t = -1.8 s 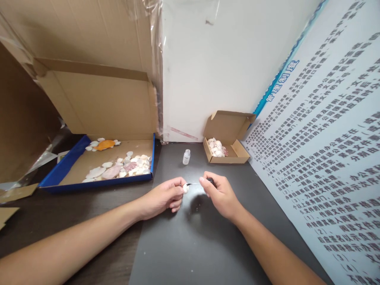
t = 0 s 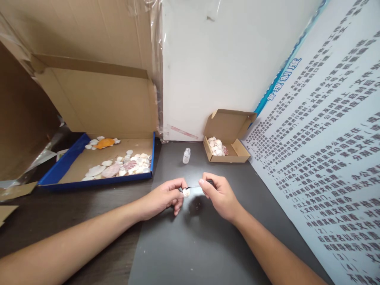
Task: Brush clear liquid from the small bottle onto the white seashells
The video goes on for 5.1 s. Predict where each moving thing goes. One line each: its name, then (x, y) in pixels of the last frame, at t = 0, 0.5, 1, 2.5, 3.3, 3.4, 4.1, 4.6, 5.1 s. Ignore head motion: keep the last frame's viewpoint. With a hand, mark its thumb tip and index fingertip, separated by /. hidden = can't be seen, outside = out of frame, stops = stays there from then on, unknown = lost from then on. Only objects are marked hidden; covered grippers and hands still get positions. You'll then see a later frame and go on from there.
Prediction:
small white seashell: (186, 192) (185, 191) (185, 190) (181, 183) stops
left hand: (185, 198)/(183, 195) (185, 195)/(183, 194) (186, 192)/(184, 192) (182, 186)/(180, 185) (182, 184)/(178, 188) (182, 184)/(178, 188) (182, 185)/(178, 189) (186, 187)/(179, 189) (186, 187)/(180, 189)
right hand: (198, 180)/(208, 193) (199, 179)/(210, 191) (198, 180)/(207, 192) (197, 180)/(199, 189) (197, 181)/(194, 186) (198, 181)/(195, 186) (199, 180)/(193, 181) stops

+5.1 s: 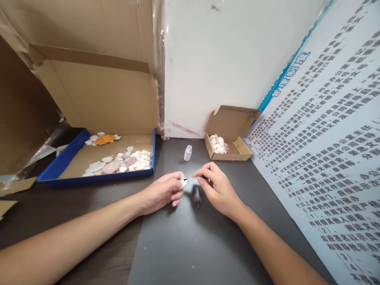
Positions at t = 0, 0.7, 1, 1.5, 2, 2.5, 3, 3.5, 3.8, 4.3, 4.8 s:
black bottle cap with brush: (207, 180) (209, 178) (210, 178) (213, 179) (210, 181) (208, 185) (207, 189) (207, 185) (211, 180) (207, 181) (207, 180)
right hand: (200, 178)/(193, 179) (203, 177)/(197, 178) (204, 178)/(197, 180) (206, 181)/(203, 185) (204, 181)/(202, 186) (202, 185)/(200, 190) (199, 188)/(197, 195) (200, 185)/(197, 191) (202, 179)/(200, 184) (198, 183)/(197, 187) (198, 180)/(198, 186)

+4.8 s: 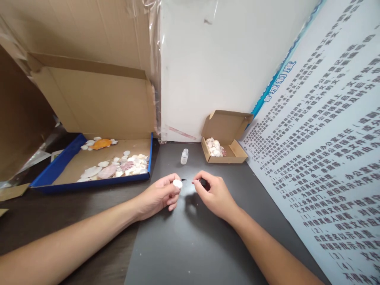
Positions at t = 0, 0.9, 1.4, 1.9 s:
black bottle cap with brush: (203, 183) (204, 183) (203, 185) (208, 176)
right hand: (194, 183)/(195, 189) (195, 183)/(194, 188) (197, 186)/(195, 189) (202, 179)/(201, 181)

